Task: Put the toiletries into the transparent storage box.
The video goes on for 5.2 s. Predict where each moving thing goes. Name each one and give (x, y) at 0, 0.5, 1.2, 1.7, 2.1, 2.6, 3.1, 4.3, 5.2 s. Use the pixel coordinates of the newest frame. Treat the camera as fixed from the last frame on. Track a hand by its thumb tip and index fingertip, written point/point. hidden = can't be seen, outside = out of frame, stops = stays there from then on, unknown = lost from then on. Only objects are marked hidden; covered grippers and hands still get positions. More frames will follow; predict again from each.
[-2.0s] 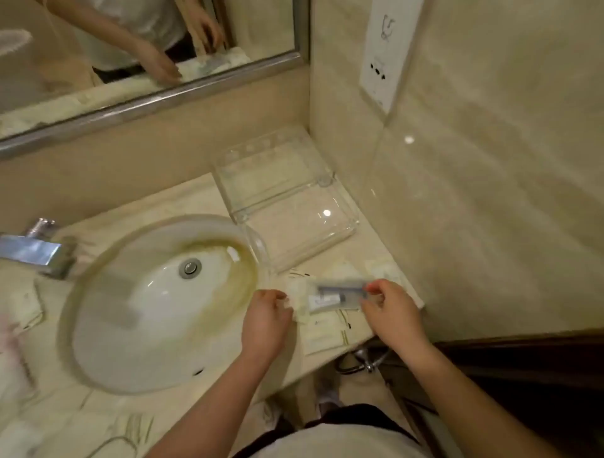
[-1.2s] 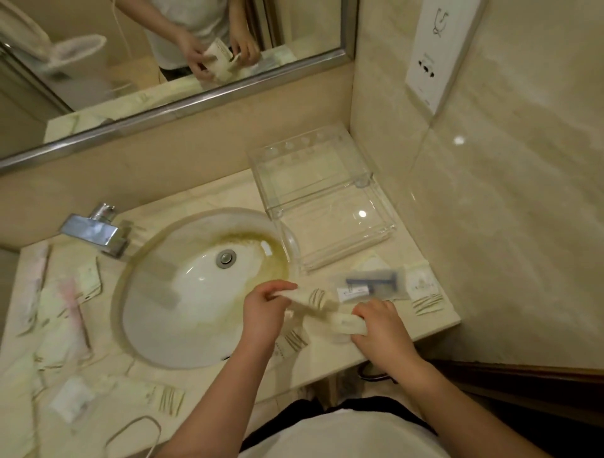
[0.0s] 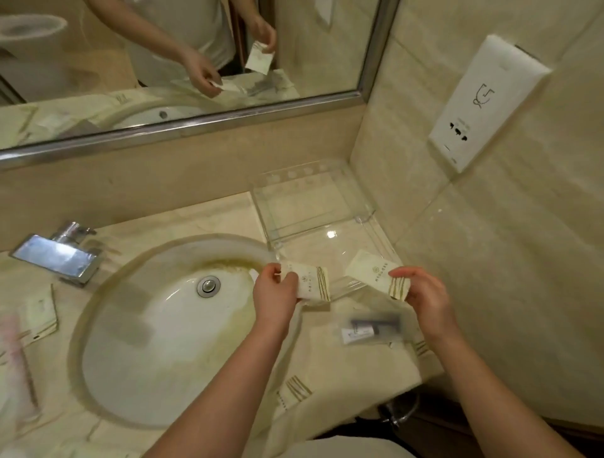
small cream sachet with gold stripes: (306, 281) (312, 272) (309, 267) (312, 273) stops
small cream sachet with gold stripes: (378, 274) (348, 262) stops
small cream sachet with gold stripes: (374, 307) (374, 307) (374, 307) (374, 307) (382, 299) (344, 271) (304, 257) (301, 247) (297, 248)
small cream sachet with gold stripes: (419, 338) (419, 338) (419, 338) (419, 338) (422, 324) (432, 294) (388, 257) (344, 232) (336, 231)
left hand: (291, 278)/(292, 271) (300, 274)/(288, 259) (333, 286)/(334, 278) (367, 316)/(377, 299) (371, 302)/(372, 296) (337, 286)/(331, 268) (300, 267)/(286, 244) (333, 272)/(317, 249) (316, 288)/(313, 258)
right hand: (403, 280)/(390, 279) (361, 258)/(358, 243) (374, 258)/(368, 248) (426, 355)/(443, 336) (410, 338)/(435, 335) (423, 302)/(423, 303) (394, 268)/(392, 260) (354, 233)/(360, 237) (355, 284)/(349, 272)

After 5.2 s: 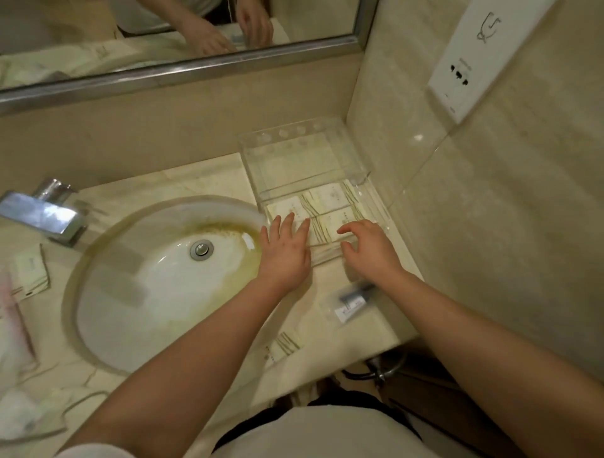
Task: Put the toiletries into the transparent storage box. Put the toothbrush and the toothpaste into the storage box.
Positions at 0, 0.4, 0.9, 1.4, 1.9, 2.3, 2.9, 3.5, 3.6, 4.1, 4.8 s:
razor kit in clear wrapper: (355, 301) (349, 302) (341, 272) (317, 204) (317, 214) (325, 211) stops
long cream packet with gold stripes: (276, 352) (276, 352) (274, 328) (271, 260) (286, 235) (328, 238) (326, 234) (318, 241) stops
left hand: (305, 249)/(303, 220) (268, 360)/(260, 337) (268, 336)/(260, 343) (270, 258)/(273, 251) (284, 235)/(283, 225) (300, 230)/(298, 227) (295, 244)/(291, 245) (293, 273)/(281, 244) (266, 287)/(251, 260) (38, 445)/(31, 422) (20, 416)/outside
right hand: (345, 246)/(340, 234) (359, 306)/(345, 284) (348, 275)/(345, 271) (329, 203)/(323, 202) (322, 205)/(318, 197) (354, 235)/(351, 235) (352, 226)/(356, 216) (317, 242)/(315, 230) (289, 259)/(285, 245) (122, 415)/(128, 383) (100, 406)/(115, 404)

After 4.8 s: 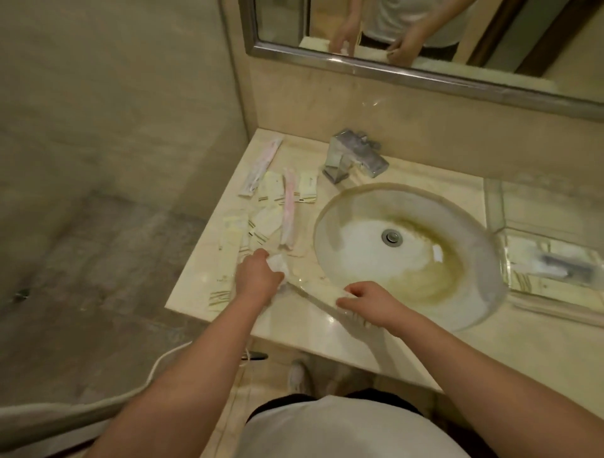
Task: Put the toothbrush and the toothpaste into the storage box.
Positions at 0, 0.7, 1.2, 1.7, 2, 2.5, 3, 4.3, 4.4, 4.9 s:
white cotton kit in clear wrapper: (278, 265) (483, 288) (543, 284) (545, 261) (571, 271) outside (594, 281) hidden hidden hidden
long cream packet with gold stripes: (324, 293) (532, 302) (566, 302) (551, 296) (543, 294) (529, 291) stops
long cream packet with gold stripes: (227, 260) (227, 260) (227, 260) (227, 260) (227, 260) (227, 260) (227, 260) (227, 260) (227, 260) (228, 235)
left hand: (279, 274)/(267, 259) (477, 279)/(474, 283) (535, 276)/(534, 277) (530, 253)/(537, 251) (553, 269)/(573, 265) (544, 258)/(565, 259) (561, 279)/(574, 265) (344, 261)/(340, 241) (303, 260)/(300, 242) (236, 260)/(219, 252)
right hand: (337, 303)/(343, 308) (542, 303)/(552, 311) (600, 310)/(592, 312) (584, 299)/(581, 309) outside/(584, 278) outside outside (399, 266)/(393, 244) (365, 262)/(361, 242) (284, 228)/(301, 223)

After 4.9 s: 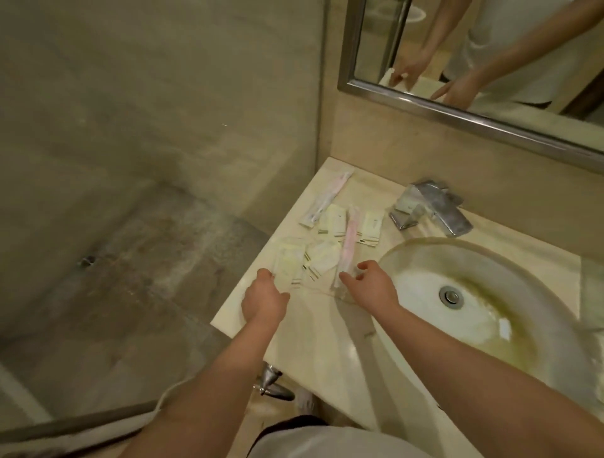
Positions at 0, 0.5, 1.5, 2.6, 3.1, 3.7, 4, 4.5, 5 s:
long cream packet with gold stripes: (284, 265) (292, 274) outside outside stops
pink wrapped toothbrush: (347, 248) (355, 236) outside outside outside outside outside outside outside
left hand: (287, 293)/(271, 279) (290, 265)/(291, 267) outside outside outside outside outside outside outside
right hand: (341, 272)/(359, 267) (353, 264)/(352, 267) outside outside outside outside outside outside outside

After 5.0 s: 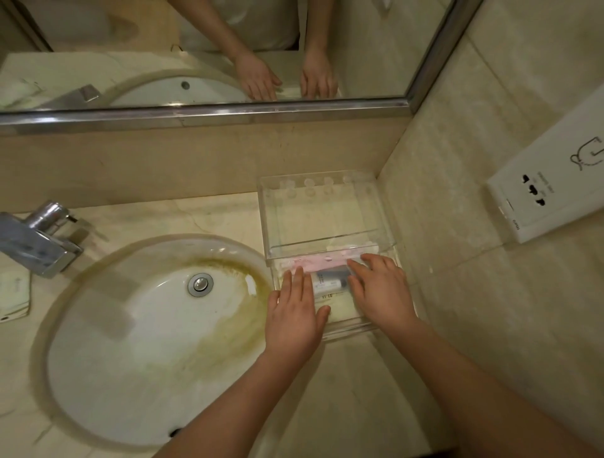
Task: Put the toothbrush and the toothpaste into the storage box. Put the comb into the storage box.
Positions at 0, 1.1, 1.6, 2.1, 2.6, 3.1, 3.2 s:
pink wrapped toothbrush: outside outside outside outside outside (12, 262) (57, 261)
small cream sachet with gold stripes: (13, 295) (13, 295) (13, 295) (13, 295) (11, 288) outside (30, 322)
left hand: (327, 302)/(305, 269) (232, 320)/(214, 291) outside outside outside outside (5, 388)/(21, 350)
right hand: (354, 278)/(352, 263) (261, 310)/(269, 283) (49, 388)/(62, 346) outside/(3, 306) (2, 309)/(23, 289) outside (22, 357)/(18, 334)

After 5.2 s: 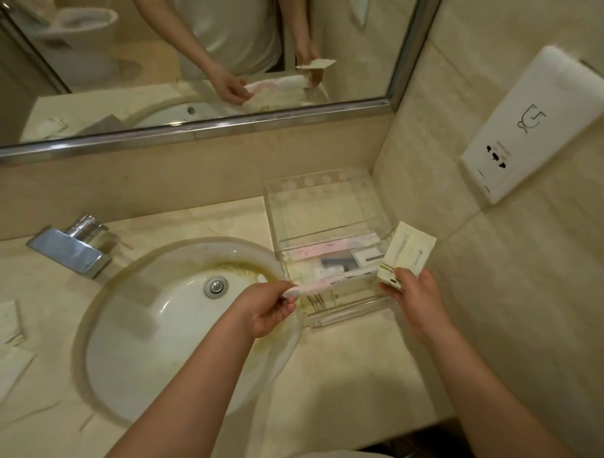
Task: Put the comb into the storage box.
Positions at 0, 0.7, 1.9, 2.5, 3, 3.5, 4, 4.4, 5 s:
pink wrapped toothbrush: (332, 280) (337, 268) (341, 267) (330, 247) (328, 241) (334, 245) stops
small cream sachet with gold stripes: (407, 254) (412, 236) (397, 252) (379, 228) (375, 230) (364, 231) (394, 256) (337, 293) (326, 285)
left hand: (293, 284)/(298, 289) (296, 276)/(301, 277) (304, 264)/(308, 261) (292, 258)/(285, 256) (292, 252)/(282, 251) (337, 288)/(330, 262) (336, 282)/(325, 259) (327, 286)/(321, 273) (298, 295)/(301, 290)
right hand: (397, 273)/(392, 260) (401, 253)/(398, 243) (395, 273)/(391, 263) (384, 241)/(382, 237) (386, 241)/(391, 237) (370, 243)/(367, 242) (392, 269)/(386, 268) (349, 308)/(343, 309) (355, 295)/(351, 290)

